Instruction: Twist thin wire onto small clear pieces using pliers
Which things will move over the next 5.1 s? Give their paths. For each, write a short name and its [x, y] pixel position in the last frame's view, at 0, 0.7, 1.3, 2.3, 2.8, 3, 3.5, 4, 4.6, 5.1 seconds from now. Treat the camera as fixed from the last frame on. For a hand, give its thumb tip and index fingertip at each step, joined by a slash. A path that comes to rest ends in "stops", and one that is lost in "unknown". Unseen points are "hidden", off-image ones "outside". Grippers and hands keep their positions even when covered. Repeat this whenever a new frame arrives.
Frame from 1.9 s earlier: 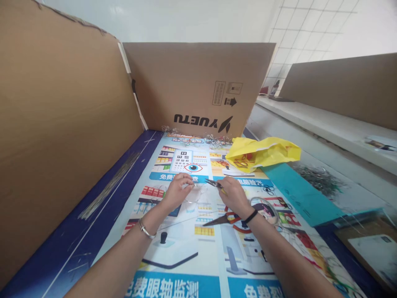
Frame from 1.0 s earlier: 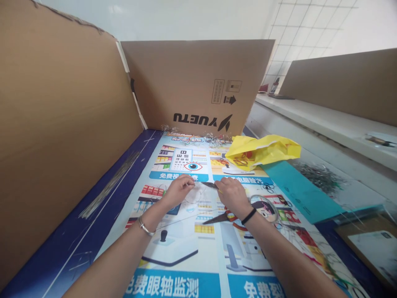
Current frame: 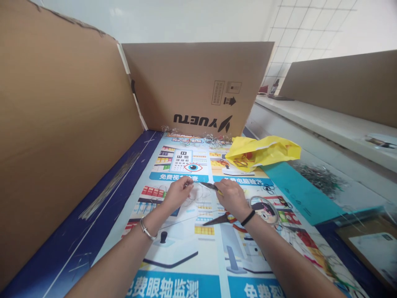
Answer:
left hand: [193, 185]/[194, 185] [194, 184]/[193, 186] [195, 183]/[188, 178] [199, 186]/[195, 186] [197, 188]/[194, 187] [196, 189]/[195, 188] [197, 189]/[194, 188] [196, 190]/[192, 189] [196, 191]/[194, 189] [199, 189]/[198, 193]
right hand: [220, 190]/[215, 188] [218, 191]/[213, 189] [216, 191]/[213, 192] [216, 190]/[212, 190] [215, 192]/[211, 192] [213, 192]/[211, 193] stops

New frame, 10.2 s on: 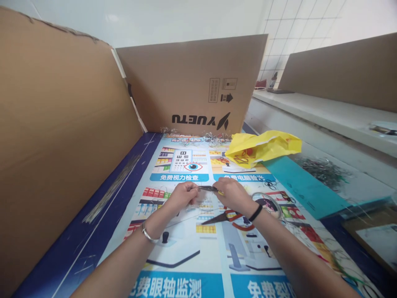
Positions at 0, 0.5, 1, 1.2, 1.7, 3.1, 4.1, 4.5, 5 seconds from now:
yellow-handled needle-nose pliers: [212, 189] [212, 191] [211, 192] [211, 192] [213, 190] [210, 188] [165, 200] [204, 188] [205, 192]
small clear piece with thin wire: [198, 189] [198, 191] [198, 191] [197, 191] [197, 188] [173, 171] [161, 165] [175, 174] [192, 187]
left hand: [198, 191]/[197, 194] [199, 192]/[197, 196] [198, 193]/[196, 196] [198, 192]/[196, 196] [199, 187]/[199, 187] [172, 166]/[174, 168] [158, 159]/[162, 161] [175, 167]/[176, 171] [191, 178]/[192, 182]
right hand: [218, 191]/[217, 192] [219, 193]/[217, 194] [219, 194]/[216, 196] [216, 194]/[215, 196] [217, 192]/[216, 194] [208, 193]/[212, 189] [176, 201]/[175, 202] [209, 191]/[210, 192] [211, 195]/[211, 196]

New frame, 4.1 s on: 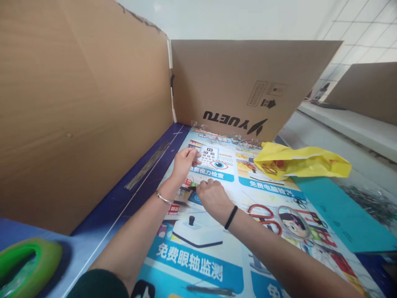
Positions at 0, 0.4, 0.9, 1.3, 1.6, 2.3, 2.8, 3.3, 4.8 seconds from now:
yellow-handled needle-nose pliers: [194, 189] [232, 187] [232, 191] [234, 193] [235, 193] [245, 182] [239, 187] stops
small clear piece with thin wire: [198, 156] [209, 167] [223, 183] [222, 184] [223, 182] [220, 179] stops
left hand: [197, 150]/[199, 153] [211, 161]/[210, 165] [224, 175]/[223, 179] [221, 173]/[221, 177] [222, 170]/[222, 174] [222, 174]/[219, 177] [223, 178]/[221, 182] [220, 177]/[218, 182] [221, 176]/[218, 179]
right hand: [205, 192]/[203, 193] [236, 191]/[237, 192] [238, 195]/[237, 196] [234, 196]/[237, 197] [234, 196]/[235, 202] [244, 185]/[245, 188] [240, 189]/[241, 189] stops

